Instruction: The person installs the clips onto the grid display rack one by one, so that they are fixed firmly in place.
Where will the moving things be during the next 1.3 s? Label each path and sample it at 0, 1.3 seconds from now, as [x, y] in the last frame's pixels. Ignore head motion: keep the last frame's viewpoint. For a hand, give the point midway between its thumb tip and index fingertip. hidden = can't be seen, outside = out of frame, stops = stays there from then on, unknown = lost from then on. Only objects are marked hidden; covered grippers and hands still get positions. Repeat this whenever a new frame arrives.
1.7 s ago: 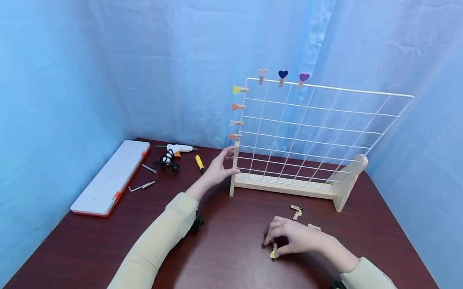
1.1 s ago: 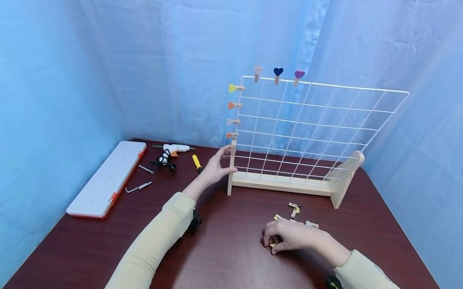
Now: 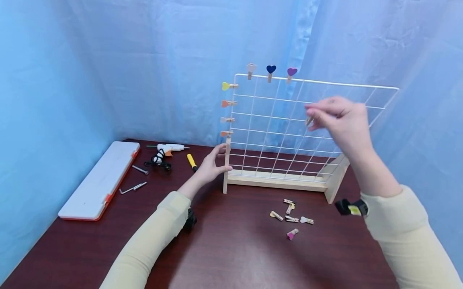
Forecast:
yellow heart clip: [310, 120] [315, 81]
right hand: [308, 111] [317, 70]

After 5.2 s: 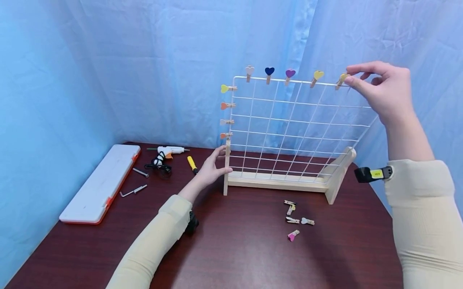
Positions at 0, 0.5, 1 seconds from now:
right hand: [350, 77] [346, 98] [351, 77]

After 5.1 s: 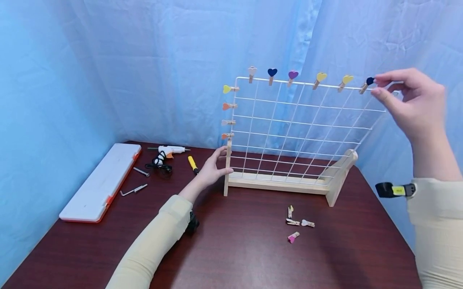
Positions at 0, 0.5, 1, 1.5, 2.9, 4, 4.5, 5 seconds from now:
yellow heart clip: [290, 212] [290, 212] [290, 212] [289, 212] [395, 93] [391, 87] [394, 85] [394, 85]
right hand: [375, 86] [315, 160] [293, 202] [293, 208] [401, 84] [401, 76] [384, 105] [313, 175]

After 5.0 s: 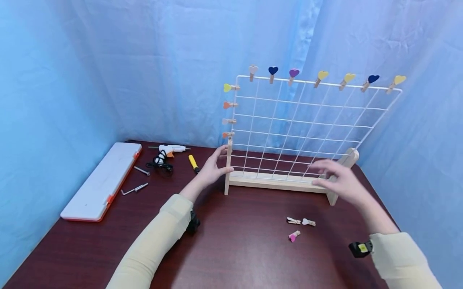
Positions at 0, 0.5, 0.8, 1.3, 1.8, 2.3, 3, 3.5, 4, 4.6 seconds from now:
white heart clip: [293, 221] [293, 221] [293, 220] [294, 214] [316, 176] [380, 128] [396, 106] stops
right hand: [314, 174] [293, 211] [290, 217] [293, 211] [319, 174] [389, 129] [405, 108] [403, 109] [333, 165] [306, 219]

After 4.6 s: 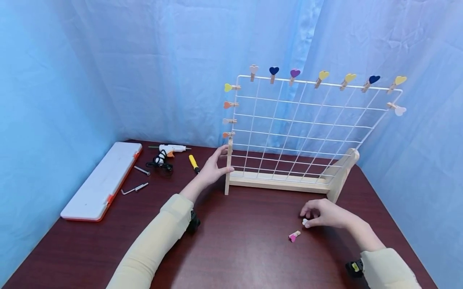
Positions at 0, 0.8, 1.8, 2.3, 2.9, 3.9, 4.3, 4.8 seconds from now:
white heart clip: [307, 222] [328, 184] [382, 127] stops
pink heart clip: [294, 236] [294, 236] [294, 236] [294, 236] [294, 236] [292, 235] [302, 214] [345, 169]
right hand: [306, 219] [329, 181] [390, 129] [389, 127] [322, 174] [293, 235] [303, 215] [351, 169]

